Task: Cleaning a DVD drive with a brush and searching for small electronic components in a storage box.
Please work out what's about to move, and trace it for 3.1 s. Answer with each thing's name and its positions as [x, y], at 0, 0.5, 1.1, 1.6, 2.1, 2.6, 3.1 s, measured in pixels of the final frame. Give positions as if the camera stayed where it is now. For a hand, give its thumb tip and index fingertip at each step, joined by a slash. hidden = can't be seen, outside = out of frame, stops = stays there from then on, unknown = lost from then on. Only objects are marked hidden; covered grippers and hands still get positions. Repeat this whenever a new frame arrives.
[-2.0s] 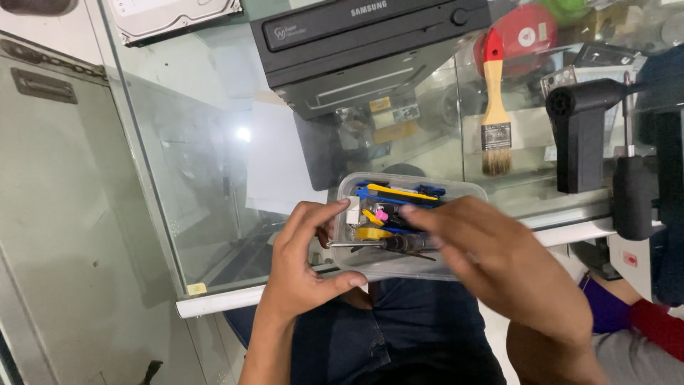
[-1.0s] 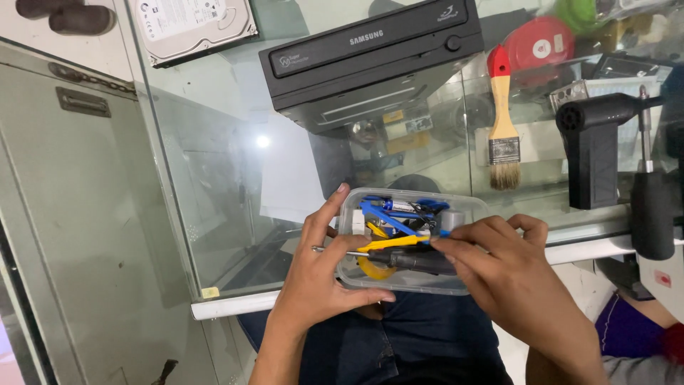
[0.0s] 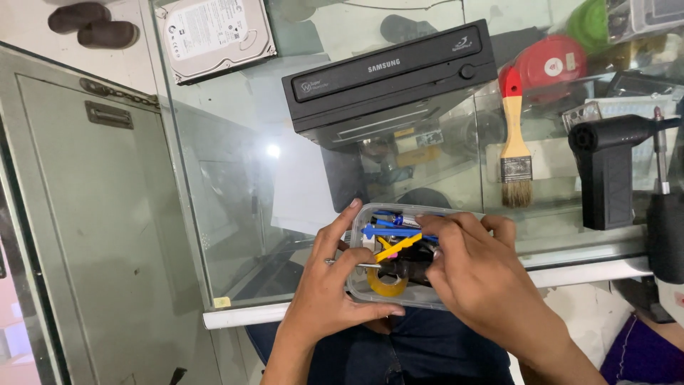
black-handled screwdriver: [398, 269] [396, 272] [389, 278] [387, 280] [388, 280] [387, 283] [393, 279]
yellow plastic pry tool: [399, 247] [396, 248] [372, 236] stops
blue plastic pry tool: [391, 231] [400, 241] [409, 251] [404, 243] [433, 240] [436, 248] hidden
right hand: [441, 253]/[427, 237] [423, 273]/[411, 252] [424, 292]/[411, 270] [443, 298]/[420, 276] [462, 258]/[451, 226] [460, 263]/[451, 261] [423, 250]/[407, 219]

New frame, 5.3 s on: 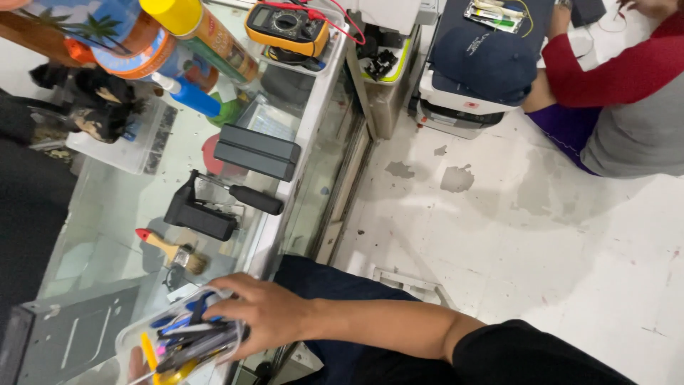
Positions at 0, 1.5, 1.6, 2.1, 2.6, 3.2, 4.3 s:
clear plastic tub of small tools: [182, 340] [288, 102] [282, 105] [284, 103] [287, 102] [287, 102] hidden
clear plastic tub with glue tube and parts: [299, 53] [299, 53] [299, 53] hidden hidden [339, 18] outside
yellow multimeter with probes: [286, 27] [286, 27] [286, 27] hidden hidden outside outside
left hand: [145, 368]/[138, 352] outside outside outside outside [198, 381]/[155, 384] outside
right hand: [226, 360]/[206, 315] [352, 56]/[355, 57] [342, 60]/[342, 63] [275, 38]/[282, 38] unknown

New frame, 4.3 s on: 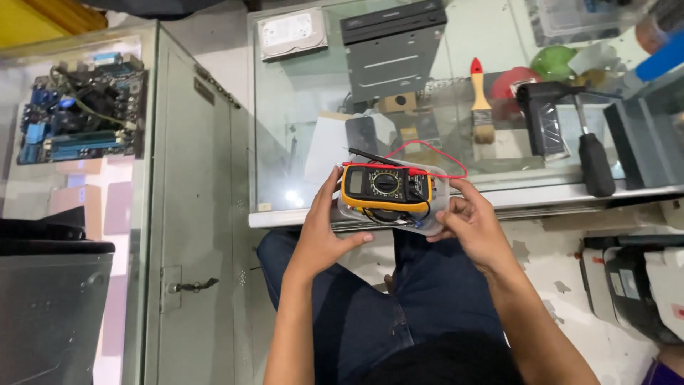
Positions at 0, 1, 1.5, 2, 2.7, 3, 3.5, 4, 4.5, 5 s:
clear plastic tub with glue tube and parts: [393, 201] [364, 186] [363, 183] [365, 181] [375, 186] stops
yellow multimeter with probes: [386, 187] [368, 178] [372, 168] [458, 129] [490, 120] [483, 126] [474, 130] [472, 130] stops
black electrical tape roll: hidden [379, 201] [379, 201] [379, 201] [376, 199] [365, 197] [353, 195] [327, 181] stops
left hand: [376, 237]/[333, 166] [354, 217]/[317, 145] [356, 215]/[317, 146] [355, 215]/[325, 147] [341, 202]/[363, 190] [341, 198]/[352, 194] [327, 192]/[339, 189] [305, 178]/[310, 177] [298, 178]/[305, 176] [299, 178]/[306, 174]
right hand: [439, 215]/[446, 182] [379, 203]/[359, 150] [389, 185]/[378, 157] [452, 154]/[480, 105] [483, 147]/[508, 101] [478, 153]/[501, 104] [467, 152]/[488, 103] [469, 151]/[485, 103] [465, 152]/[478, 105] [470, 153]/[478, 108]

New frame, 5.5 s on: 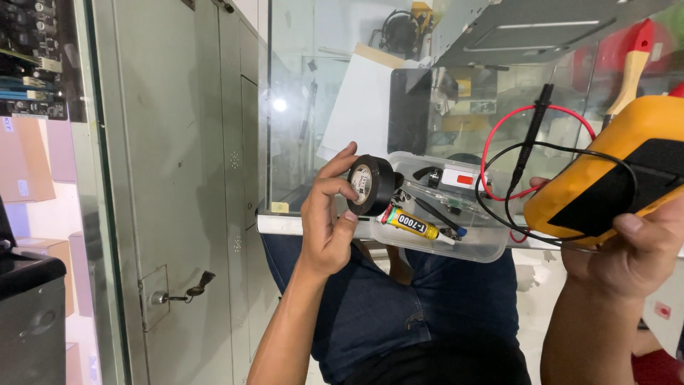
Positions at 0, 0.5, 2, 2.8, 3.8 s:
clear plastic tub with glue tube and parts: [444, 207] [444, 207] [449, 216] [444, 222] [444, 222]
yellow multimeter with probes: [615, 171] [600, 172] [453, 206] stops
left hand: [351, 208]/[356, 197] [360, 209]/[365, 197] [383, 224]/[384, 181] [360, 180]/[362, 146] [402, 256]/[346, 189]
right hand: [621, 215]/[646, 131] [617, 212]/[619, 140] [476, 247]/[498, 207] [538, 219]/[548, 212] [506, 139]/[511, 113]

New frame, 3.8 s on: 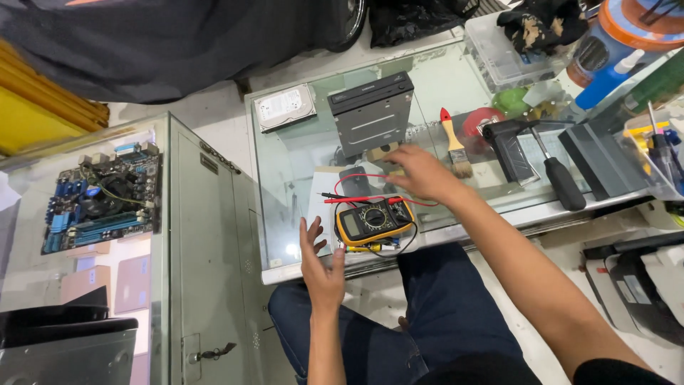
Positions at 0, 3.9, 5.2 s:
left hand: [342, 247]/[302, 219] [388, 300]/[379, 285] [367, 223]/[349, 216]
right hand: [391, 175]/[389, 162] outside [483, 235]/[499, 230]

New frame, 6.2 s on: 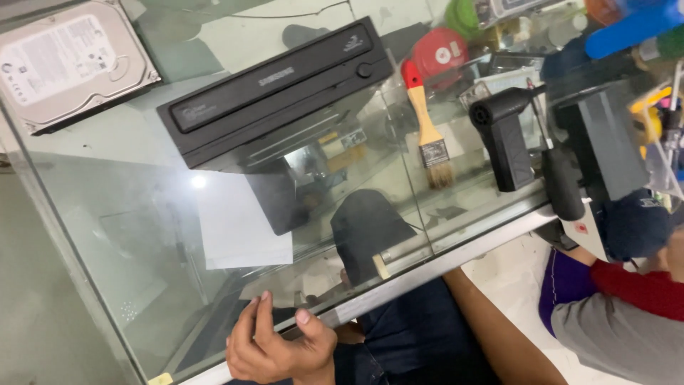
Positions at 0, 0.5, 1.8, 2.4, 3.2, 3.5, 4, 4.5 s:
worn black and tan gloves: hidden hidden outside outside outside outside outside [408, 5]
left hand: [296, 313]/[268, 296] [302, 318]/[269, 304] [298, 311]/[275, 310] [314, 326]/[285, 318] [311, 321]/[278, 310] [306, 318]/[275, 308] stops
right hand: [393, 229]/[406, 217] [415, 228]/[430, 219] [431, 229]/[443, 221] [425, 238]/[435, 234] outside outside [433, 33]/outside outside

